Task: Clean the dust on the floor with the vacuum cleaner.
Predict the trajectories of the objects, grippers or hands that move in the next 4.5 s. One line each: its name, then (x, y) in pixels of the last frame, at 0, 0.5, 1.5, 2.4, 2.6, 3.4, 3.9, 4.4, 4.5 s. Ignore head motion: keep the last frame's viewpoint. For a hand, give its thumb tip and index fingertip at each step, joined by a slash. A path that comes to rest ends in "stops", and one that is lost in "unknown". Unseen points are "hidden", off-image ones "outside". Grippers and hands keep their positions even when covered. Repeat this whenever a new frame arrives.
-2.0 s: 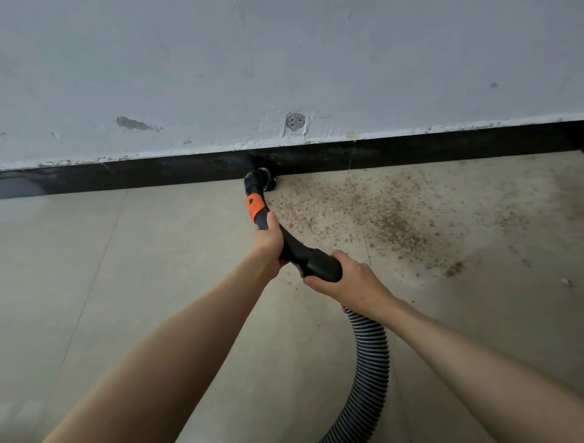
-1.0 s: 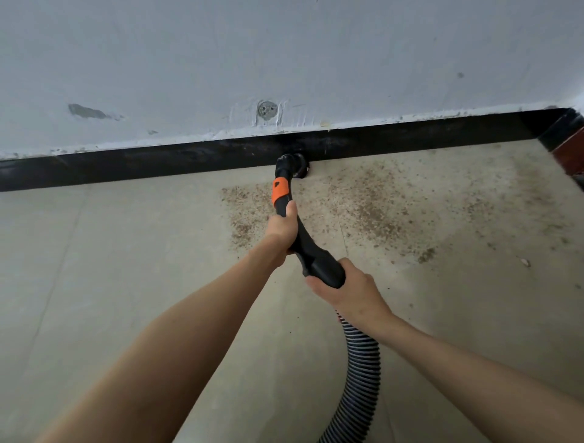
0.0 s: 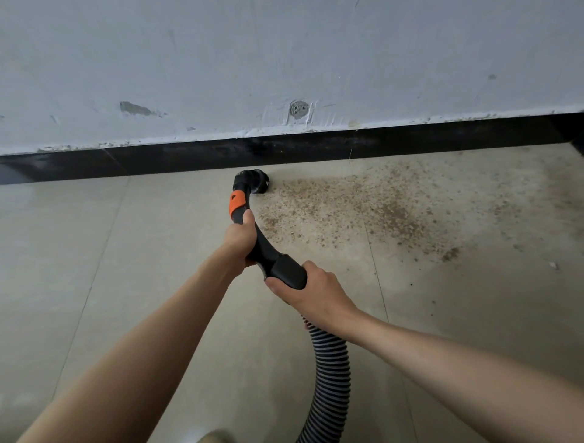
black and orange vacuum wand with hose: (266, 255) (334, 250) (241, 261) (299, 271) (323, 268) (290, 250) (248, 282) (268, 285) (274, 284)
left hand: (249, 213)/(253, 232) (319, 203)/(320, 225) (220, 217)/(220, 235) (284, 222)/(288, 241) (314, 220)/(316, 240) (278, 205)/(279, 224) (225, 242)/(232, 259) (247, 244)/(256, 259) (253, 241)/(262, 258)
right hand: (267, 279)/(292, 282) (339, 266)/(350, 282) (238, 274)/(259, 278) (297, 280)/(316, 304) (317, 279)/(324, 303) (285, 256)/(298, 278) (245, 293)/(263, 312) (265, 296)/(283, 318) (269, 294)/(286, 317)

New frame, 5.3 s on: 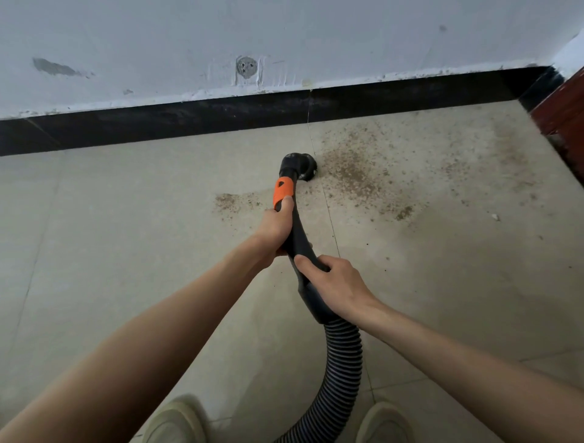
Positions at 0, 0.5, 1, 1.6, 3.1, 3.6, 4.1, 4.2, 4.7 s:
black and orange vacuum wand with hose: (299, 245) (269, 238) (220, 259) (240, 274) (252, 235) (224, 276) (253, 286) (262, 287) (316, 274)
left hand: (289, 198)/(294, 221) (255, 193)/(261, 214) (203, 218)/(208, 233) (223, 233)/(232, 250) (241, 192)/(242, 210) (201, 236)/(208, 247) (234, 244)/(241, 257) (245, 245)/(252, 257) (312, 229)/(312, 247)
right hand: (296, 254)/(314, 280) (265, 248)/(278, 270) (220, 273)/(240, 290) (232, 289)/(256, 307) (243, 241)/(259, 268) (215, 291)/(248, 309) (234, 302)/(261, 318) (244, 302)/(269, 320) (300, 284)/(314, 309)

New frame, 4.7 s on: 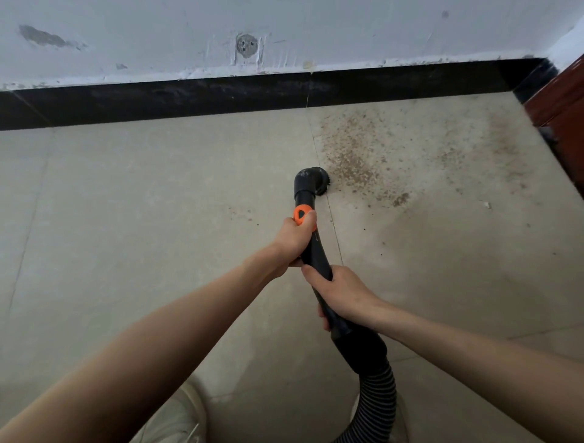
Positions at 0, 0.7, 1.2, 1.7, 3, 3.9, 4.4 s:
black and orange vacuum wand with hose: (316, 256) (240, 254) (274, 276) (320, 270) (313, 345) (349, 354) (374, 281)
left hand: (313, 212)/(312, 229) (225, 220)/(230, 233) (263, 240)/(267, 253) (314, 232)/(316, 243) (295, 302)/(296, 311) (337, 310)/(327, 313) (368, 243)/(372, 261)
right hand: (301, 265)/(314, 289) (225, 266)/(256, 289) (264, 288)/(291, 320) (308, 275)/(325, 308) (308, 363)/(323, 385) (346, 369)/(357, 401) (362, 282)/(373, 315)

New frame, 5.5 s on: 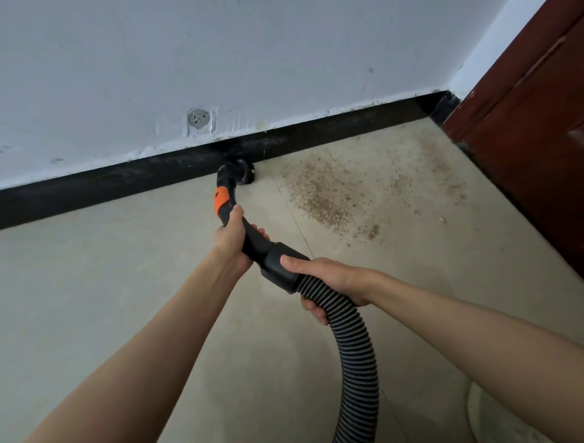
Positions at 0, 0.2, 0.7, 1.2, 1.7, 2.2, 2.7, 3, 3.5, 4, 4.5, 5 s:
black and orange vacuum wand with hose: (260, 248) (266, 240) (318, 230) (364, 212) (403, 205) (360, 211) (325, 236) (359, 232) (400, 219) (358, 218) (348, 249) (393, 238)
left hand: (244, 206)/(248, 221) (250, 200)/(253, 214) (291, 197)/(294, 212) (338, 180)/(331, 198) (387, 169)/(373, 185) (341, 174)/(340, 190) (300, 203)/(296, 215) (333, 198)/(327, 210) (384, 182)/(370, 194) (341, 181)/(333, 193) (314, 210)/(313, 227) (368, 196)/(355, 211)
right hand: (277, 261)/(295, 296) (296, 241)/(296, 285) (343, 248)/(345, 250) (391, 225)/(393, 232) (420, 221)/(424, 227) (373, 231)/(381, 238) (351, 259)/(360, 260) (383, 255)/(391, 259) (415, 237)/(423, 248) (372, 236)/(380, 248) (378, 274)/(388, 278) (417, 263)/(425, 272)

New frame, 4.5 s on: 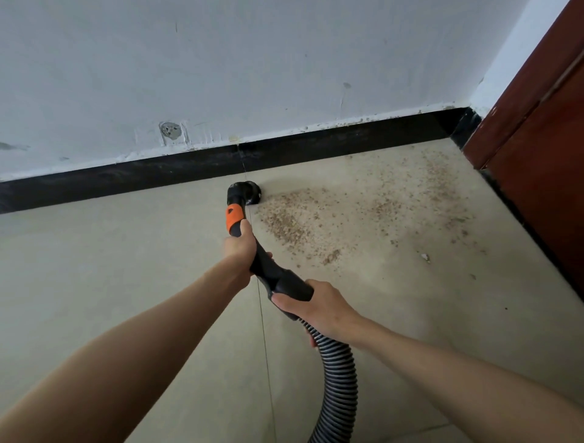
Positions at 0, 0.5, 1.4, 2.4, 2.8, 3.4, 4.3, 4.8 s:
black and orange vacuum wand with hose: (266, 267) (321, 264) (282, 258) (302, 283) (337, 275) (268, 256) (320, 291) (339, 281)
left hand: (246, 222)/(250, 239) (306, 214)/(301, 230) (266, 212)/(270, 230) (294, 228)/(292, 244) (338, 221)/(329, 235) (259, 210)/(259, 229) (312, 235)/(315, 257) (339, 230)/(335, 248)
right hand: (271, 297)/(294, 306) (325, 295)/(343, 309) (271, 271)/(293, 285) (294, 299)/(309, 312) (325, 276)/(336, 298) (258, 262)/(273, 286) (308, 298)/(323, 319) (329, 287)/(341, 310)

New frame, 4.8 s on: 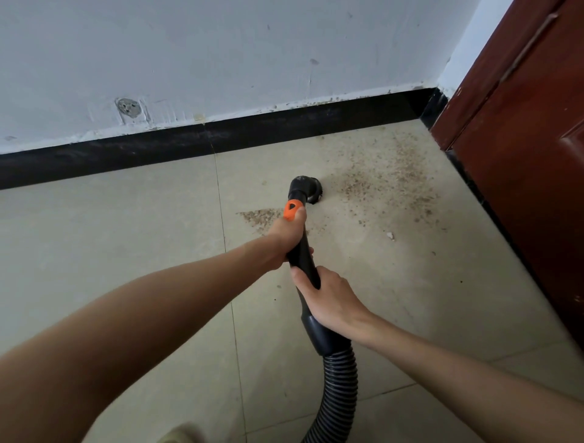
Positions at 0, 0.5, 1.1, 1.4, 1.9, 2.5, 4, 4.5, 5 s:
black and orange vacuum wand with hose: (303, 259) (239, 269) (299, 291) (312, 287) (251, 294) (256, 335) (293, 288) (275, 331) (321, 325)
left hand: (303, 210)/(300, 229) (224, 221)/(227, 242) (291, 236)/(288, 254) (310, 233)/(306, 251) (240, 242)/(243, 260) (241, 287)/(245, 299) (290, 247)/(294, 265) (263, 283)/(268, 298) (315, 277)/(315, 295)
right hand: (291, 265)/(303, 288) (228, 282)/(252, 298) (289, 303)/(306, 322) (300, 298)/(313, 316) (248, 317)/(269, 325) (243, 354)/(262, 359) (278, 294)/(293, 317) (259, 339)/(279, 363) (307, 334)/(319, 362)

